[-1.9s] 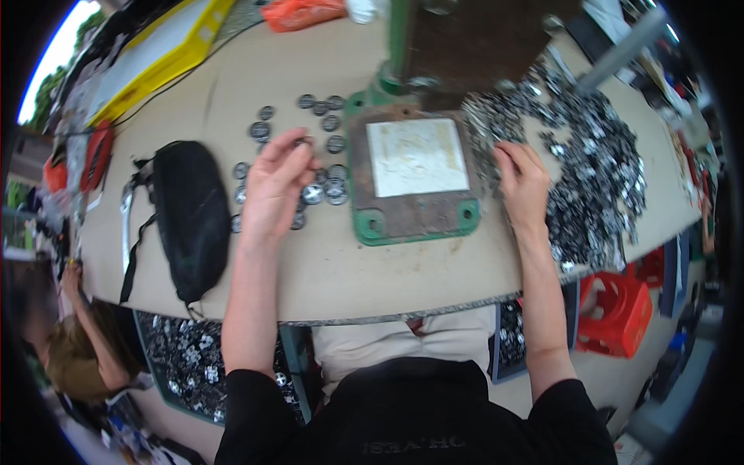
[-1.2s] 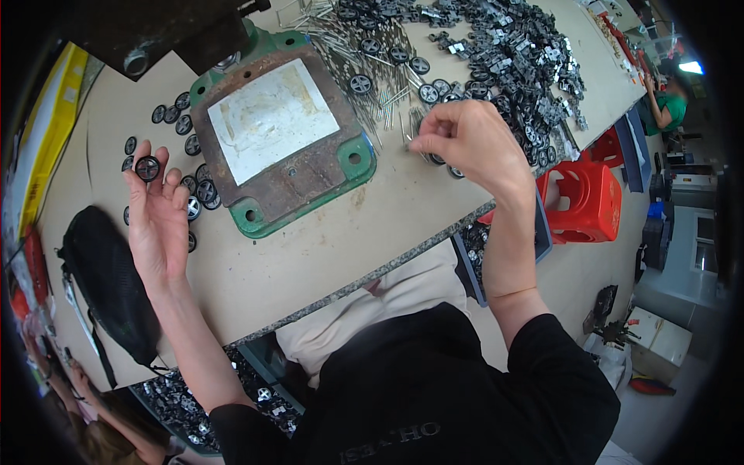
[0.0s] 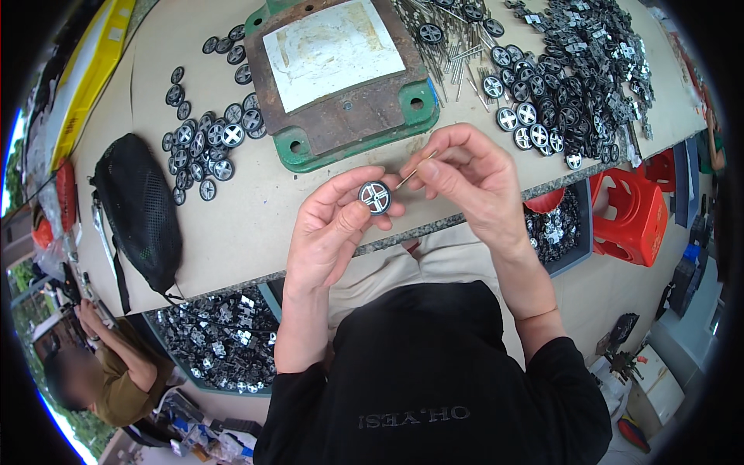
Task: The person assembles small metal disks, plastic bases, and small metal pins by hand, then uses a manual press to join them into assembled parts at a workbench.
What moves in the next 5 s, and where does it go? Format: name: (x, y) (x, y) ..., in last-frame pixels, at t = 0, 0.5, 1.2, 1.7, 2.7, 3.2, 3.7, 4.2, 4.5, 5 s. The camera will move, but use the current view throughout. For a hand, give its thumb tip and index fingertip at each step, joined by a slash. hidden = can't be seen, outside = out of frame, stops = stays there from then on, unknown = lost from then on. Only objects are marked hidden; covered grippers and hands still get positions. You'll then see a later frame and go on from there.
black and silver wheel disk: (373, 198) (377, 199) (376, 197) (366, 194) (392, 187) (393, 186) (404, 191) (418, 190) (413, 188) (403, 188)
thin metal pin: (415, 171) (402, 183) (390, 196) (401, 189) (422, 177) (424, 180) (433, 187) (429, 193) (432, 189) (437, 184)
dark gray plastic base: hidden hidden hidden hidden (455, 153) (453, 158) (465, 161) (444, 173) (431, 178) (420, 177)
left hand: (361, 204)/(376, 167) (370, 208)/(383, 171) (363, 203)/(375, 168) (352, 196)/(364, 165) (386, 192)/(393, 161) (395, 196)/(394, 162) (407, 205)/(401, 170) (417, 204)/(412, 169) (417, 203)/(410, 168) (399, 194)/(409, 167)
right hand: (428, 168)/(423, 151) (414, 184)/(410, 170) (401, 196)/(405, 186) (516, 35)/(516, 26) (462, 166)/(437, 155) (458, 177)/(442, 166) (461, 189)/(456, 176) (448, 193)/(438, 180) (433, 197)/(427, 186) (508, 126)/(505, 99)

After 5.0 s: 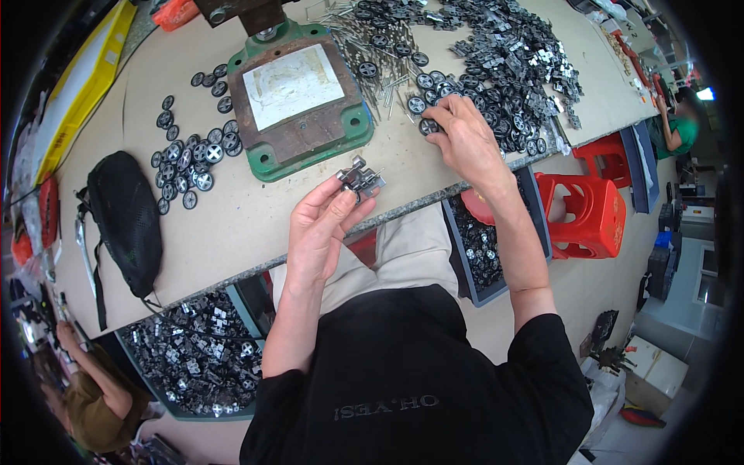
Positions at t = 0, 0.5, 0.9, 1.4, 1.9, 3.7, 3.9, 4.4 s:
black and silver wheel disk: (350, 189) (352, 194) (356, 195) (357, 188) (332, 187) (347, 197) (326, 158) (293, 74)
dark gray plastic base: (363, 179) (367, 181) (370, 183) (373, 181) (337, 162) (355, 173) (330, 133) (280, 66)
black and silver wheel disk: (429, 127) (393, 168) (396, 171) (400, 171) (350, 147) (363, 157) (336, 115) (285, 53)
left hand: (346, 193)/(354, 173) (349, 194)/(361, 176) (353, 196)/(360, 178) (364, 198)/(363, 178) (337, 163)/(337, 146) (357, 171)/(358, 164) (333, 138)/(331, 128) (284, 71)/(274, 59)
right hand: (437, 136)/(432, 114) (402, 178)/(379, 154) (406, 185)/(384, 158) (389, 188)/(386, 184) (365, 158)/(349, 124) (373, 166)/(360, 142) (385, 144)/(377, 117) (397, 147)/(389, 131)

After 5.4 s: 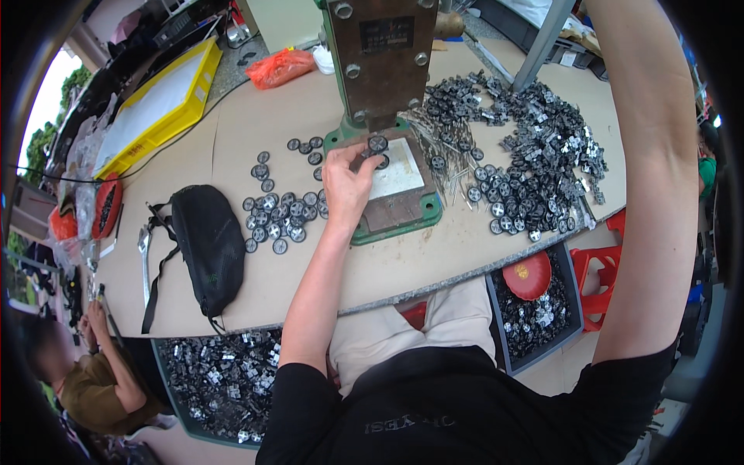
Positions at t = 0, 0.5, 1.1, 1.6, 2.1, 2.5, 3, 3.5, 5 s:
black and silver wheel disk: (380, 162) (378, 162) (248, 289) hidden hidden hidden hidden hidden hidden
dark gray plastic base: (370, 153) (366, 153) (239, 279) hidden hidden hidden hidden hidden hidden
black and silver wheel disk: (378, 144) (375, 148) (229, 280) hidden hidden hidden hidden hidden hidden
black and silver wheel disk: hidden hidden hidden (281, 246) (296, 229) (297, 227) (314, 238) (404, 256) (410, 257)
thin metal pin: hidden hidden hidden hidden hidden (462, 157) (451, 215) (412, 248) (422, 251)
left hand: (377, 159)/(363, 148) (371, 158)/(361, 146) (242, 286)/(229, 264) (269, 287)/(260, 271) (304, 235)/(294, 219) (302, 234)/(294, 218) (314, 244)/(309, 235) (391, 253)/(397, 248) (400, 258)/(410, 240)

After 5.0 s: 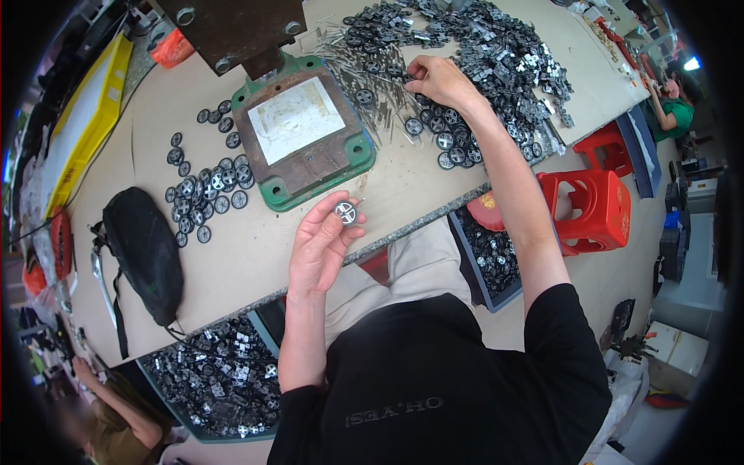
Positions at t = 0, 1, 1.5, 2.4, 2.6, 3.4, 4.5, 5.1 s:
thin metal pin: (358, 203) (369, 199) (372, 202) (370, 194) (372, 193) (376, 198) (376, 202) hidden
black and silver wheel disk: (410, 80) (408, 118) (405, 143) stops
dark gray plastic base: hidden hidden (422, 48) (411, 143) (398, 163) (396, 174) (398, 179) (367, 202)
left hand: (334, 216)/(343, 193) (344, 213)/(349, 194) (348, 215)/(351, 195) (347, 211)/(350, 190) (349, 211)/(351, 190) (360, 216)/(353, 195) (355, 216)/(344, 193) (348, 217)/(352, 192)
right hand: (409, 89)/(414, 73) (415, 125)/(412, 104) (422, 41)/(423, 37) (421, 145)/(414, 131) (413, 171)/(405, 156) (410, 180)/(402, 165) (403, 185)/(397, 168) (415, 155)/(409, 142)

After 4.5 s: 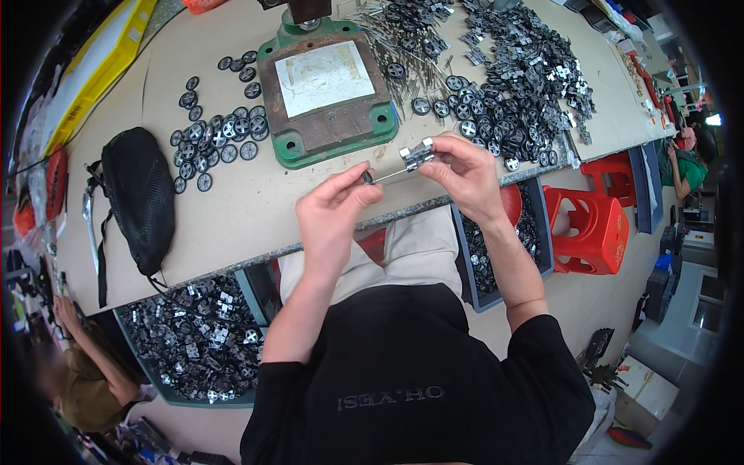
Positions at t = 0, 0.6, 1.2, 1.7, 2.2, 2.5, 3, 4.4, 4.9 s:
black and silver wheel disk: (367, 177) (367, 182) (365, 181) (367, 180) (372, 183) (369, 182) (371, 176) (324, 70) (324, 67)
dark gray plastic base: (418, 155) (382, 173) (380, 170) (383, 169) (387, 173) (384, 172) (385, 168) (311, 61) (312, 59)
black and silver wheel disk: (421, 106) (421, 106) (416, 111) (407, 160) (408, 163) (410, 163) (411, 159) (320, 50) (321, 52)
left hand: (368, 185)/(360, 160) (361, 184)/(368, 161) (363, 183)/(372, 164) (366, 181)/(374, 163) (373, 187)/(378, 166) (371, 186)/(376, 165) (375, 183)/(376, 163) (319, 68)/(308, 57) (321, 64)/(309, 55)
right hand: (423, 161)/(418, 144) (437, 135)/(433, 122) (422, 120)/(417, 99) (414, 168)/(395, 147) (416, 170)/(397, 149) (417, 173)/(399, 149) (406, 171)/(398, 165) unknown

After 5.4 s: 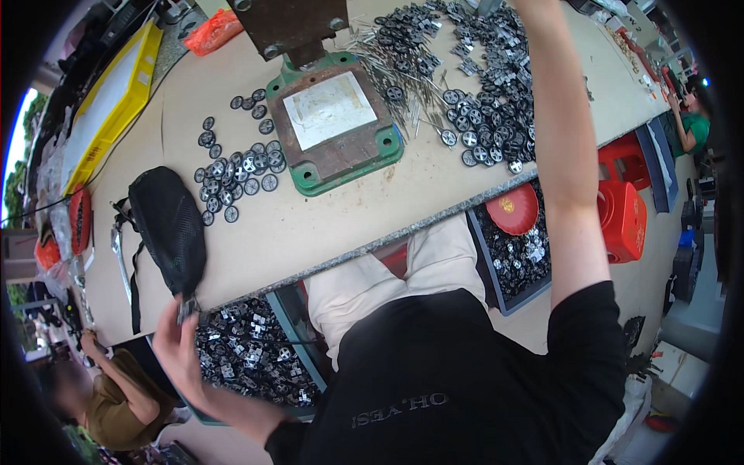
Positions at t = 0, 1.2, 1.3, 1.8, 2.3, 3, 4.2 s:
black and silver wheel disk: hidden (331, 211) (351, 207) (366, 209) (372, 207) (368, 200) (374, 197)
thin metal pin: hidden (381, 182) (373, 188) (369, 200) (378, 201) hidden (389, 183)
left hand: (192, 318)/(177, 299) (333, 215)/(329, 191) (349, 212)/(348, 188) (357, 211)/(360, 190) (361, 214)/(366, 191) (360, 207)/(366, 181) (365, 203)/(369, 180)
right hand: outside (389, 176)/(378, 170) (382, 182)/(371, 176) (378, 191)/(369, 184) (384, 201)/(382, 194) (431, 78)/(440, 74) (415, 165)/(407, 142)

